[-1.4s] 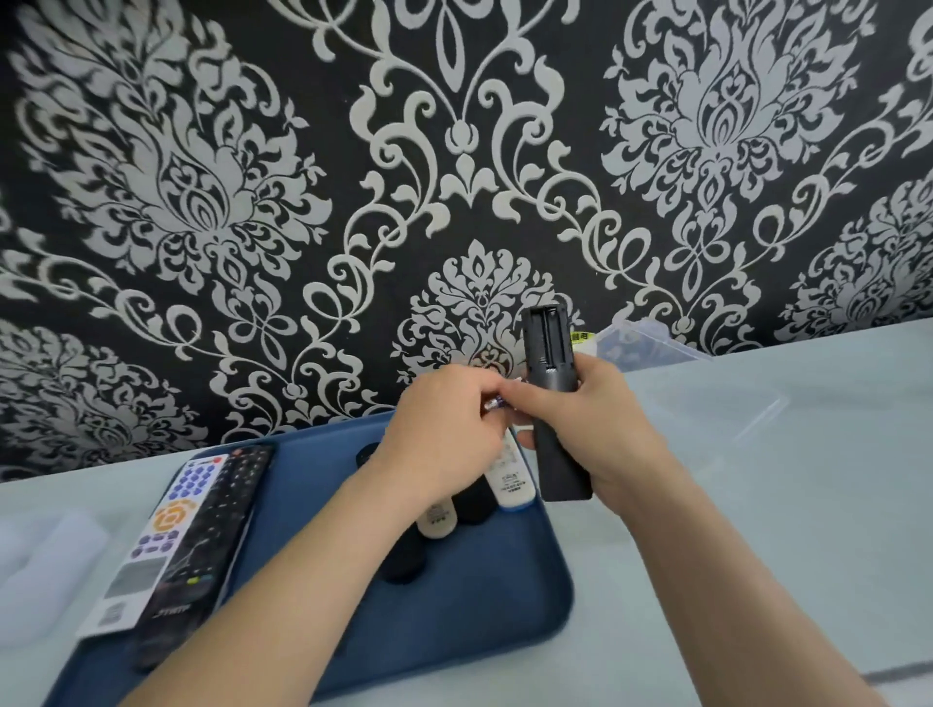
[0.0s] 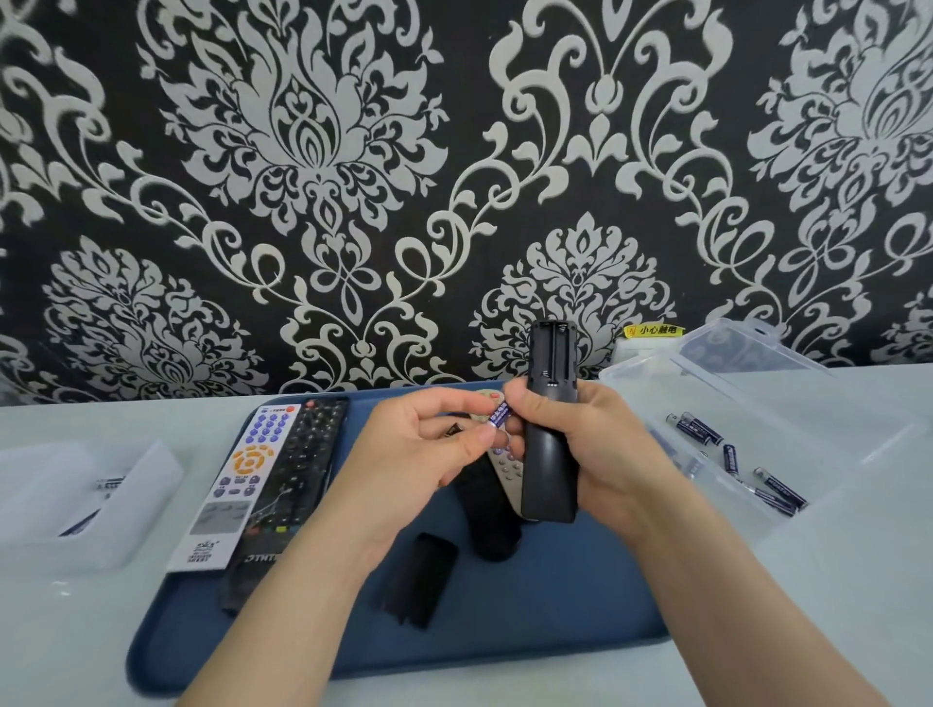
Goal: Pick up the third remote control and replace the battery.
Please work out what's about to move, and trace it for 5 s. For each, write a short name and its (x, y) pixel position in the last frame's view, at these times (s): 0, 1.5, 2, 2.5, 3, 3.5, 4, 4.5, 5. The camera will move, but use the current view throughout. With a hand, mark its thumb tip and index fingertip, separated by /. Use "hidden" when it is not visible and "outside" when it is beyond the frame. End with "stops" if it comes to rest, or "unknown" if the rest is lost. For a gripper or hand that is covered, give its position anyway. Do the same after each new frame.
flat black remote control: (551, 423) (837, 434) (838, 414) (758, 415) (616, 422) (545, 439) (538, 455) (520, 465) (523, 466)
purple and silver battery: (499, 415) (801, 454) (790, 427) (672, 401) (549, 375) (490, 385) (478, 388) (468, 393) (487, 389)
purple and silver battery: hidden hidden (730, 366) hidden hidden hidden (421, 402) (427, 400) (433, 399)
left hand: (493, 424)/(501, 401) (718, 486)/(672, 430) (738, 351)/(753, 361) (664, 370)/(682, 352) (534, 355)/(565, 356) (523, 421)/(496, 338) (485, 391)/(479, 381) (466, 378)/(464, 350) (476, 398)/(488, 359)
right hand: (498, 388)/(500, 396) (768, 409)/(792, 425) (767, 376)/(773, 393) (686, 382)/(689, 393) (555, 372)/(543, 398) (486, 394)/(473, 408) (523, 369)/(493, 425) (496, 379)/(464, 415) (490, 383)/(474, 418)

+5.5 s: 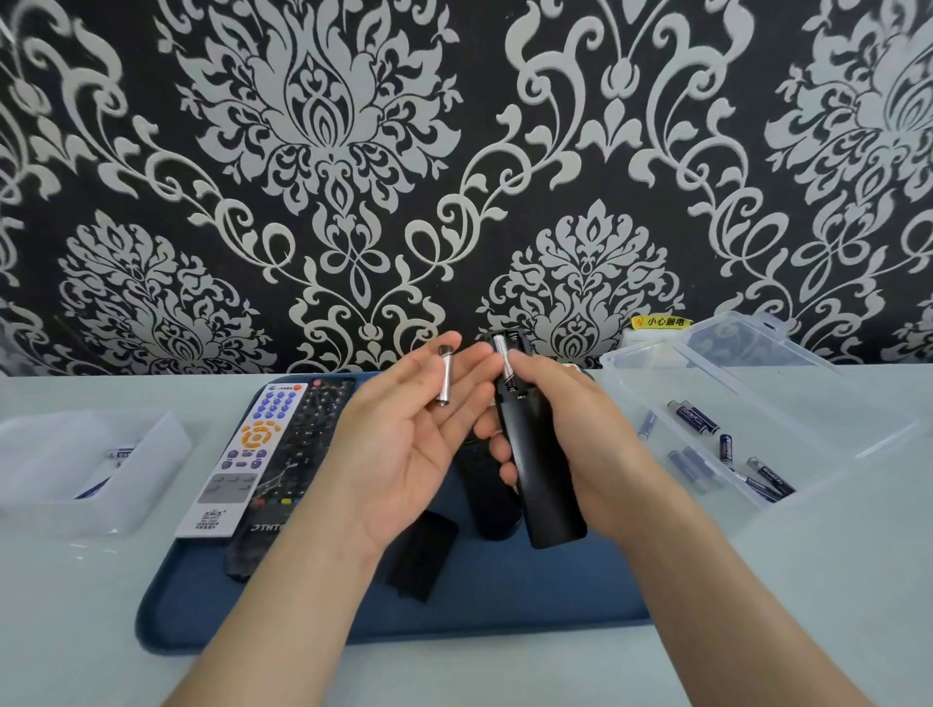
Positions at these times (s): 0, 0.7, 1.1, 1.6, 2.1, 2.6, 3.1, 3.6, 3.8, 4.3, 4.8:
flat black remote control: (534, 440) (507, 441) (513, 438) (508, 444) (475, 465) (517, 474) (524, 468) (526, 432) (521, 438) (513, 506) (516, 506)
short black battery cover: (420, 554) (420, 554) (420, 554) (420, 554) (420, 554) (420, 554) (429, 431) (454, 444) (451, 457) (433, 460) (429, 471)
purple and silver battery: (503, 357) (473, 362) (481, 361) (473, 358) (424, 380) (456, 417) (469, 409) (503, 358) (480, 363) hidden hidden
purple and silver battery: (443, 376) (444, 391) (459, 376) (449, 376) (439, 376) (464, 406) (484, 404) (519, 358) (497, 361) hidden hidden
left hand: (444, 360)/(465, 334) (482, 384)/(479, 384) (474, 370)/(469, 327) (484, 399)/(507, 374) (445, 409)/(444, 344) (458, 388)/(454, 372) (457, 444)/(460, 425) (428, 478)/(479, 422) (461, 438)/(458, 405) (453, 424)/(482, 422) (463, 521)/(481, 459)
right hand: (498, 355)/(483, 394) (494, 387)/(457, 398) (502, 385)/(460, 395) (498, 381)/(462, 403) (445, 392)/(426, 426) (468, 412)/(455, 439) (489, 429)/(468, 439) (469, 413)/(480, 395) (473, 417)/(472, 408) (469, 499)/(451, 488) (480, 500)/(449, 480)

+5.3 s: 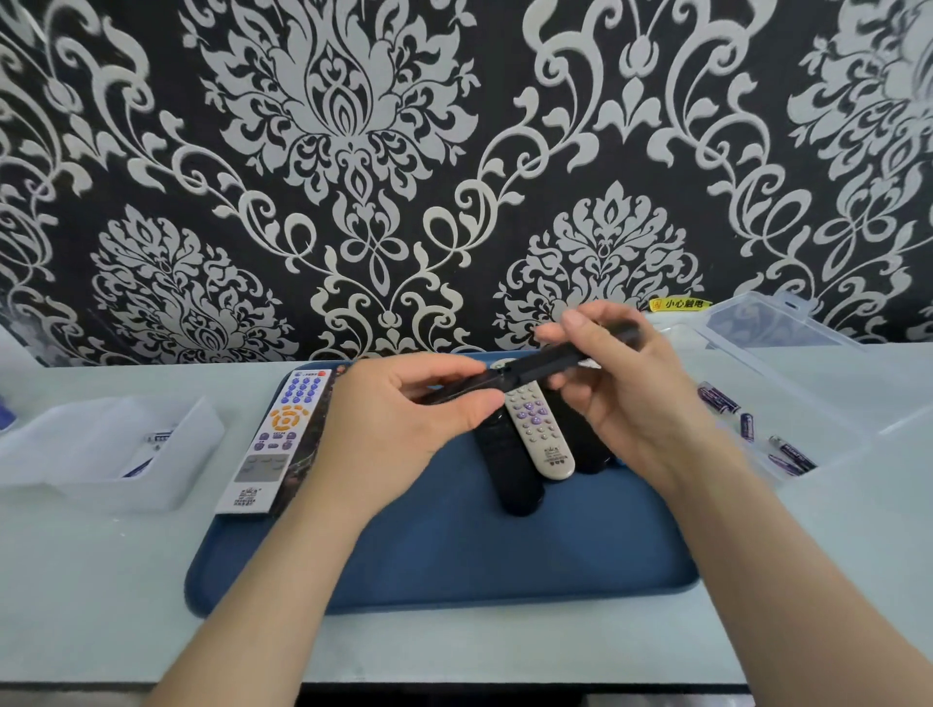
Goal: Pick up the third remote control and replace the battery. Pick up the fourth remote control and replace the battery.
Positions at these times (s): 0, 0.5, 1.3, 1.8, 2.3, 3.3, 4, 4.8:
flat black remote control: (528, 370) (560, 374) (576, 368) (555, 402) (470, 409) (385, 407) (381, 384) (381, 384)
short black battery cover: (464, 388) (508, 408) (530, 412) (529, 443) hidden hidden hidden hidden
rounded glossy black remote control: (506, 455) (506, 455) (506, 455) (506, 455) (506, 455) (461, 426) (472, 387) (501, 367)
long black battery cover: hidden hidden hidden hidden hidden hidden (486, 441) (499, 392)
left hand: (498, 399)/(494, 368) (508, 434)/(533, 375) (540, 469)/(554, 385) (522, 490)/(551, 399) (504, 437)/(472, 437) (415, 437)/(382, 423) (463, 377)/(498, 390) (513, 411)/(508, 343)
right hand: (566, 315)/(573, 313) (598, 286)/(617, 309) (591, 285)/(605, 302) (564, 305)/(568, 325) (490, 333)/(482, 329) (477, 447)/(477, 439) (466, 375)/(467, 374) (513, 347)/(482, 353)

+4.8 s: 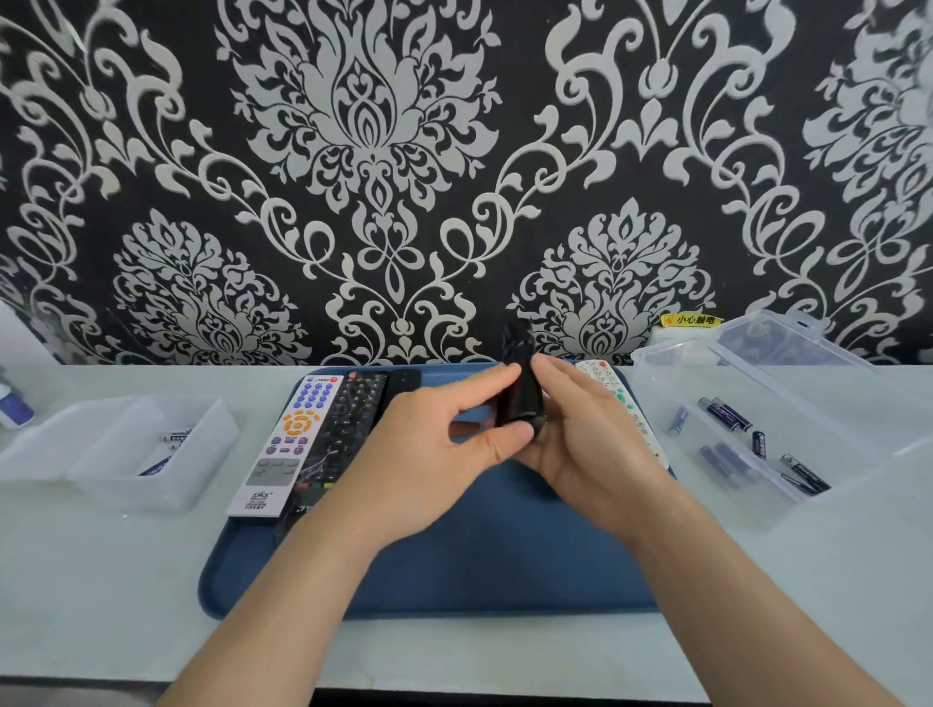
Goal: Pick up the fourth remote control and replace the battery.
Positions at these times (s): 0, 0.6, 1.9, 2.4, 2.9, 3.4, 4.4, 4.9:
rounded glossy black remote control: (520, 379) (541, 377) (514, 402) (506, 392) (533, 440) (530, 435) (529, 436) (523, 444)
long black battery cover: (518, 404) (485, 536) stops
pair of purple batteries: hidden (553, 424) (518, 422) (540, 400) (485, 370) (492, 376) (497, 369) (490, 382)
left hand: (530, 422)/(526, 355) (473, 451)/(490, 419) (528, 427)/(529, 395) (486, 392)/(514, 357) (489, 386)/(470, 365) (491, 392)/(479, 368) (490, 395)/(480, 371) (495, 385)/(480, 370)
right hand: (529, 359)/(498, 364) (551, 364)/(519, 360) (519, 372)/(493, 409) (498, 413)/(489, 369) (500, 375)/(486, 378) (514, 366)/(478, 372) (519, 366)/(497, 398) (506, 377)/(491, 408)

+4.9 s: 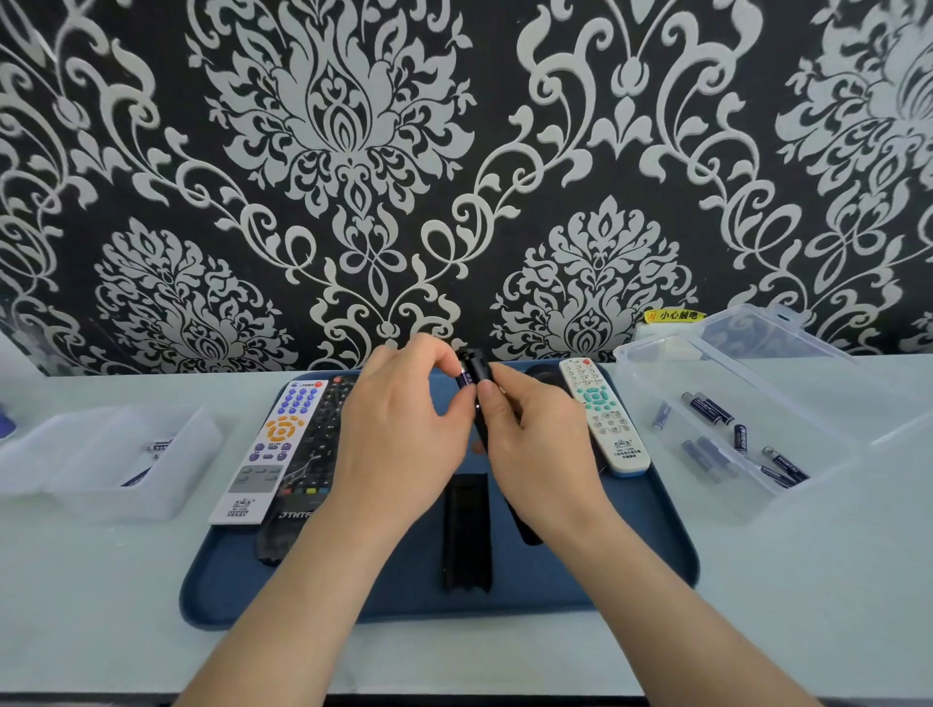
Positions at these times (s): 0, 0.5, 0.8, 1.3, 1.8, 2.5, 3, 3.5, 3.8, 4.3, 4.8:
rounded glossy black remote control: (499, 445) (493, 456) (493, 449) (445, 449) (278, 437) (550, 406) (836, 401) (841, 401) (833, 401) (835, 401) (822, 371)
pair of purple batteries: (466, 383) (459, 408) (445, 367) (360, 406) (140, 463) stops
left hand: (473, 386)/(456, 371) (447, 372)/(440, 349) (457, 369)/(449, 348) (357, 361)/(361, 341) (127, 398)/(162, 365) (488, 322)/(504, 335) (744, 449)/(724, 428) (715, 422)/(741, 419) (756, 467)/(760, 446) (711, 407)/(730, 415) (773, 380)/(794, 370)
right hand: (484, 377)/(469, 409) (471, 387)/(455, 411) (462, 395)/(447, 390) (401, 388)/(384, 397) (217, 381)/(222, 393) (504, 392)/(507, 385) (805, 394)/(796, 390) (809, 388)/(799, 390) (813, 390)/(802, 396) (806, 388)/(796, 390) (767, 360)/(765, 357)

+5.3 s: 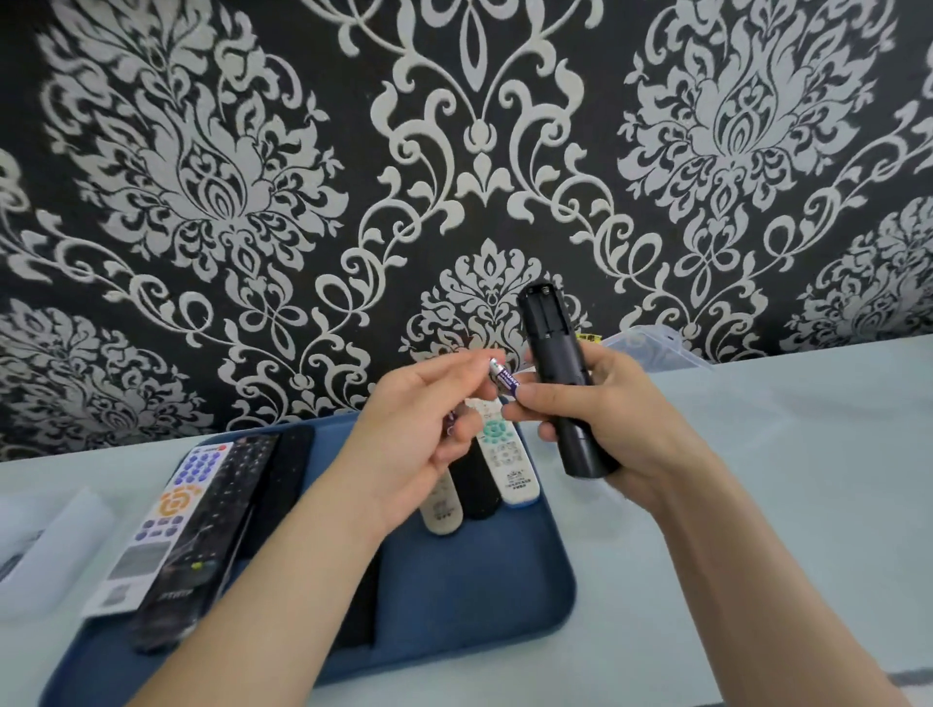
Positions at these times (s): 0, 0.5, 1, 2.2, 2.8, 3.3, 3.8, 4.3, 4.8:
rounded glossy black remote control: (564, 380) (432, 424) (400, 452) (415, 446) (413, 440) (402, 447) (373, 468) (363, 494) (409, 489)
purple battery: (503, 379) (344, 372) (341, 402) (384, 377) (398, 376) (381, 382) (343, 384) (312, 414) (363, 428)
purple battery: (450, 423) (261, 397) (276, 406) (336, 429) (354, 428) (340, 389) (333, 396) (306, 422) (352, 437)
left hand: (481, 369)/(505, 363) (320, 350)/(327, 350) (317, 374)/(325, 364) (325, 424)/(346, 377) (339, 429)/(368, 408) (337, 397)/(340, 368) (361, 412)/(357, 383) (332, 426)/(324, 387) (343, 424)/(350, 390)
right hand: (510, 396)/(519, 364) (395, 423)/(400, 422) (355, 447)/(364, 448) (386, 391)/(377, 432) (361, 429)/(358, 419) (364, 424)/(359, 420) (344, 468)/(343, 449) (315, 424)/(311, 469) (353, 439)/(359, 474)

